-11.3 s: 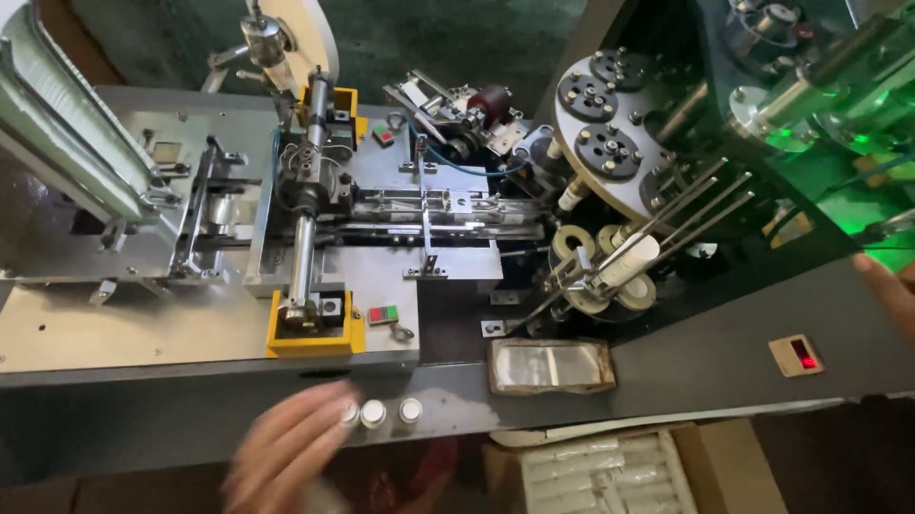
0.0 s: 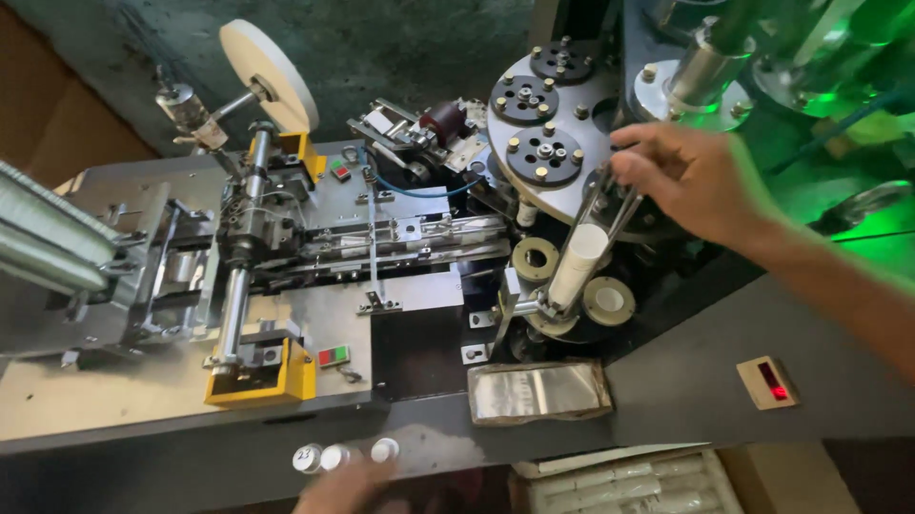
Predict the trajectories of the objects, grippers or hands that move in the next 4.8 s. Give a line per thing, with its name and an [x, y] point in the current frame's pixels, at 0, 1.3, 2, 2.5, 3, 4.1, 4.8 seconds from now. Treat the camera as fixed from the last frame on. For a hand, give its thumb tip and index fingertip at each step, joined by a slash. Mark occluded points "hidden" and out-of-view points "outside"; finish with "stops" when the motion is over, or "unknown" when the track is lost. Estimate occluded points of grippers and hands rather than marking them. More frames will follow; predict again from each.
thin yellow rubber band: hidden hidden hidden hidden hidden [491, 316] [509, 337]
left hand: [376, 508]/[366, 479] [595, 204]/[582, 194] [601, 193]/[584, 187] [587, 233]/[561, 192] outside [483, 324]/[484, 329] [517, 368]/[518, 373]
right hand: [621, 166]/[612, 152] [620, 184]/[628, 185] [621, 215]/[625, 209] [624, 209]/[626, 197] [626, 222]/[627, 208] [728, 192]/[754, 201] [740, 180]/[758, 191]

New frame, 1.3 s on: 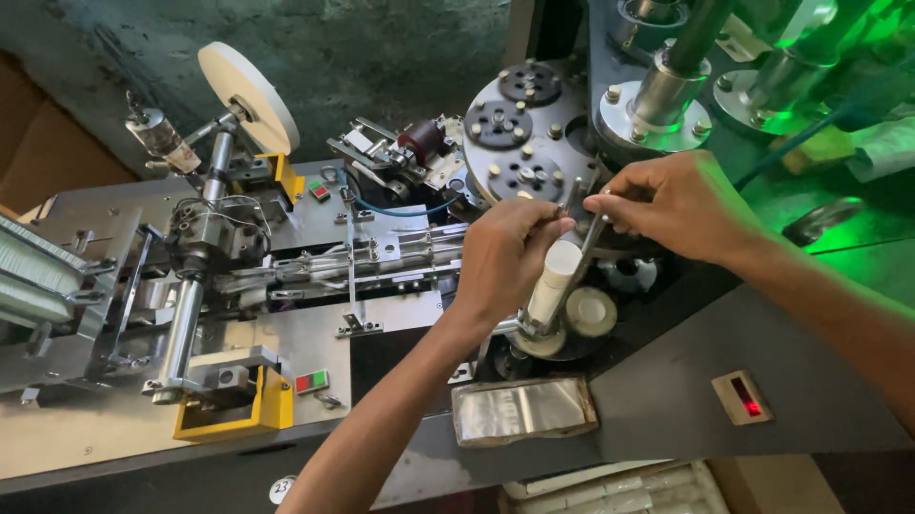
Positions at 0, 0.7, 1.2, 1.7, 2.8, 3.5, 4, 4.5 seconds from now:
thin yellow rubber band: hidden hidden hidden hidden [477, 334] [495, 355] [486, 344] [479, 336]
left hand: [569, 225]/[556, 215] [574, 214]/[557, 208] [563, 253]/[536, 213] outside [469, 343]/[470, 347] [503, 387]/[505, 392] [491, 362]/[495, 367] [468, 336]/[472, 338]
right hand: [594, 203]/[603, 203] [596, 235]/[600, 228] [599, 229]/[600, 216] [602, 240]/[603, 226] [705, 202]/[731, 210] [717, 191]/[734, 201] [708, 193]/[733, 197] [709, 191]/[734, 192]

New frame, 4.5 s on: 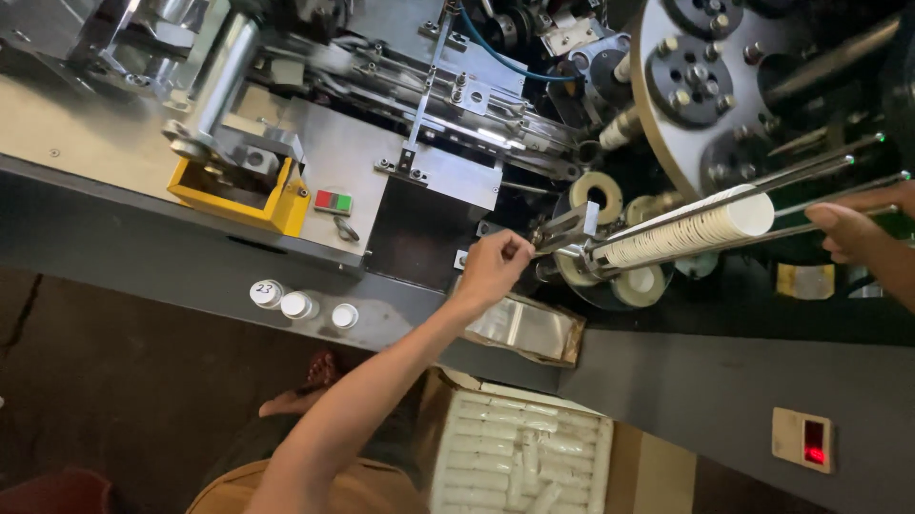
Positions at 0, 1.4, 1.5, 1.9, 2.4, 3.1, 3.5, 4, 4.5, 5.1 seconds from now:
left hand: [529, 247]/[530, 251] [526, 251]/[524, 245] [526, 249]/[523, 247] [531, 255]/[523, 260] [538, 270]/[536, 277] [524, 249]/[520, 255] [525, 252]/[520, 250] [541, 272]/[543, 227] [543, 270]/[549, 233] [538, 273]/[542, 219]
right hand: [811, 218]/[826, 232] [808, 232]/[814, 231] [808, 229]/[816, 225] [810, 239]/[819, 235] [808, 242]/[830, 242] [805, 242]/[816, 246] [804, 246]/[811, 245] [808, 255]/[813, 257] [816, 261]/[822, 263] [821, 267]/[822, 265]

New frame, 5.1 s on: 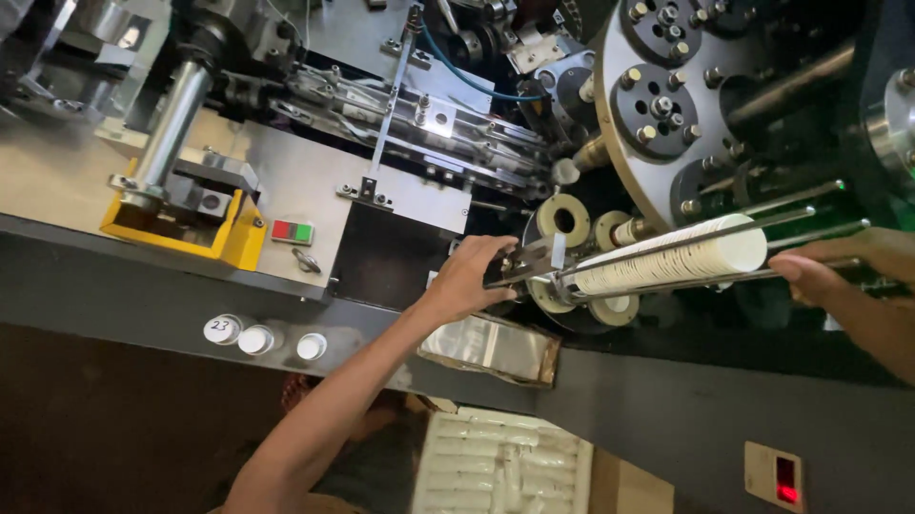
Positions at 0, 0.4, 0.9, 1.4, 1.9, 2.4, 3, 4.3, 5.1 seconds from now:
left hand: [509, 292]/[511, 237] [512, 289]/[517, 240] [511, 293]/[513, 244] [505, 291]/[510, 252] [508, 290]/[509, 250] [507, 288]/[507, 248] [512, 290]/[513, 246] [498, 283]/[501, 289] [490, 300]/[489, 305]
right hand: [785, 272]/[785, 269] [777, 267]/[791, 276] [784, 273]/[786, 270] [786, 272]/[790, 273] [800, 266]/[810, 265] [782, 260]/[787, 273] [780, 281]/[787, 267] [779, 267]/[784, 261] [780, 257]/[780, 260]

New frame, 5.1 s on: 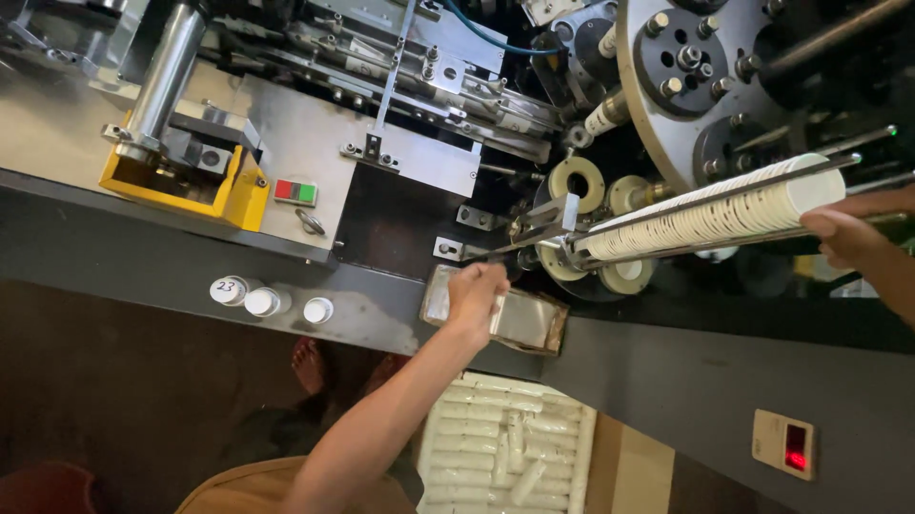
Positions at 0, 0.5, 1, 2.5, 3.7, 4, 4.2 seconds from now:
stack of white paper cups: [713, 214] [713, 214] [713, 214] [713, 214] [320, 276] [232, 290] [184, 354]
left hand: [504, 272]/[502, 277] [511, 253]/[515, 253] [510, 253]/[508, 254] unknown
right hand: [804, 237]/[802, 241] [810, 243]/[817, 237] [808, 247]/[816, 246] outside unknown

